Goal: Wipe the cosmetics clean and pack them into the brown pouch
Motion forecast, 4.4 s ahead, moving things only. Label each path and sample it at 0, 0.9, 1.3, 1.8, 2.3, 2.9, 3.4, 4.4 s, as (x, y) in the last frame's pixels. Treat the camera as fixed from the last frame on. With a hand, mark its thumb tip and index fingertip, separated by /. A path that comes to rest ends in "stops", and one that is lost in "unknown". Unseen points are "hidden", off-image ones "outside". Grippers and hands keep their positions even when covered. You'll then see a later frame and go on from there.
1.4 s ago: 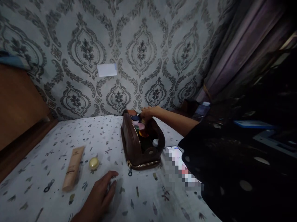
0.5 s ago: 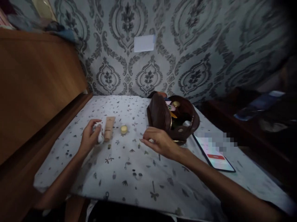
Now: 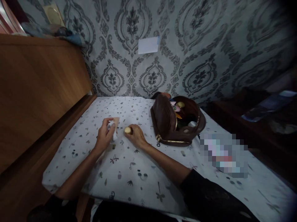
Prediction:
small round yellow jar: (128, 131) (138, 144) (139, 146) (139, 144) (138, 144) (136, 152) (138, 144) (138, 141)
white wipe: (111, 127) (133, 146) (137, 145) (135, 142) (136, 148) (132, 147) (132, 141) (133, 142)
left hand: (115, 123)/(113, 119) (141, 133)/(142, 135) (141, 141)/(143, 136) (140, 139)/(140, 139) (138, 135)/(138, 140) (140, 142)/(136, 142) (131, 130)/(134, 132) (145, 147)/(135, 143)
right hand: (126, 134)/(127, 130) (140, 149)/(137, 143) (144, 145)/(139, 141) (144, 146)/(139, 138) (145, 144)/(139, 141) (139, 156)/(134, 140) (138, 148)/(135, 137) (141, 142)/(139, 139)

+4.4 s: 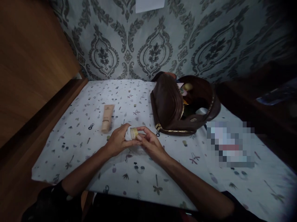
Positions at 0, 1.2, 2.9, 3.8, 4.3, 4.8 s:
small round yellow jar: (134, 133) (134, 136) (190, 86) (191, 85) (194, 93) (194, 93)
white wipe: (128, 134) (127, 137) (132, 146) (131, 146) (100, 115) (107, 119)
left hand: (142, 140)/(131, 135) (139, 145)/(138, 138) (137, 146)/(136, 138) (139, 148)/(138, 139) (110, 110)/(110, 114) (107, 120)/(109, 115)
right hand: (137, 135)/(135, 131) (134, 142)/(135, 133) (192, 89)/(193, 85) (192, 88)/(196, 89) (147, 115)/(144, 117) (107, 127)/(109, 124)

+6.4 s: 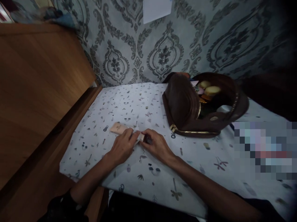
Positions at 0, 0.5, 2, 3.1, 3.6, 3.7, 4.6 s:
beige cosmetic tube: (124, 130) (129, 133) (132, 134) (133, 134) (129, 132) (130, 132) (130, 135)
white wipe: (138, 136) (115, 129) (120, 132) (123, 131) (112, 127) (113, 127) (111, 133)
left hand: (131, 138)/(138, 132) (111, 131)/(115, 126) (115, 131)/(120, 126) (119, 130)/(123, 125) (109, 127)/(113, 121) (111, 127)/(114, 120) (109, 134)/(111, 128)

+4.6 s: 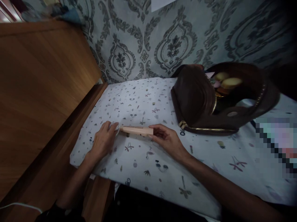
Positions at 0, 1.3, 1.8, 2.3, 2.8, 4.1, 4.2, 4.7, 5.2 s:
beige cosmetic tube: (137, 131) (135, 135) (139, 135) (137, 136) (139, 136) (135, 138) (132, 138) (143, 130) (156, 128)
white wipe: (117, 129) (119, 136) (130, 135) (123, 133) (130, 135) (116, 134) (115, 134) (124, 143) (168, 158)
left hand: (115, 130)/(117, 124) (116, 140)/(119, 132) (126, 140)/(130, 132) (121, 139)/(125, 131) (126, 139)/(131, 131) (131, 142)/(128, 133) (121, 139)/(120, 131) (127, 142)/(128, 136) (169, 163)/(174, 143)
right hand: (149, 135)/(148, 128) (146, 141)/(146, 132) (146, 140)/(145, 131) (145, 142)/(145, 132) (145, 141)/(145, 132) (146, 145)/(142, 136) (146, 145)/(143, 136) (153, 129)/(150, 128) (162, 123)/(145, 132)

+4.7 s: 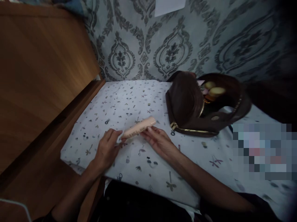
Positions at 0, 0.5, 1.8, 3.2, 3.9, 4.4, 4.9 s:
beige cosmetic tube: (138, 128) (151, 127) (152, 149) (146, 136) (158, 152) (152, 141) (158, 126)
white wipe: (120, 139) (159, 154) (152, 120) hidden (147, 124) (145, 123) (157, 145)
left hand: (123, 138)/(124, 133) (160, 159)/(166, 140) (158, 122)/(159, 115) unknown
right hand: (147, 127)/(145, 126) (156, 123)/(139, 130) (149, 125)/(141, 132) (141, 139)/(139, 138) (152, 126)/(145, 135) (155, 125)/(147, 123) (162, 121)/(157, 122)

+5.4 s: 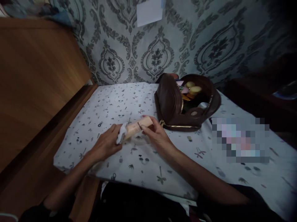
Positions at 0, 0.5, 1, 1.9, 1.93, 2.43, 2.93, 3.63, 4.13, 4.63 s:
beige cosmetic tube: (137, 128) (129, 138) (117, 136) (128, 140) (128, 139) (115, 134) (127, 142) (128, 145) (128, 142) (195, 112)
white wipe: (122, 133) (114, 135) (142, 140) (112, 129) (113, 128) (140, 137) (110, 134) (116, 138) (132, 113) (163, 63)
left hand: (121, 143)/(125, 131) (115, 133)/(118, 130) (141, 141)/(140, 138) (115, 126)/(111, 131) (115, 125)/(111, 130) (142, 138)/(137, 137) (112, 134)/(109, 137) (118, 138)/(117, 137) unknown
right hand: (142, 127)/(143, 119) (137, 143)/(138, 138) (140, 144)/(142, 141) (138, 145)/(138, 140) (138, 144)/(138, 139) (143, 143)/(143, 141) (137, 148)/(139, 142) (137, 153)/(137, 141) (140, 162)/(136, 144) (207, 128)/(187, 123)

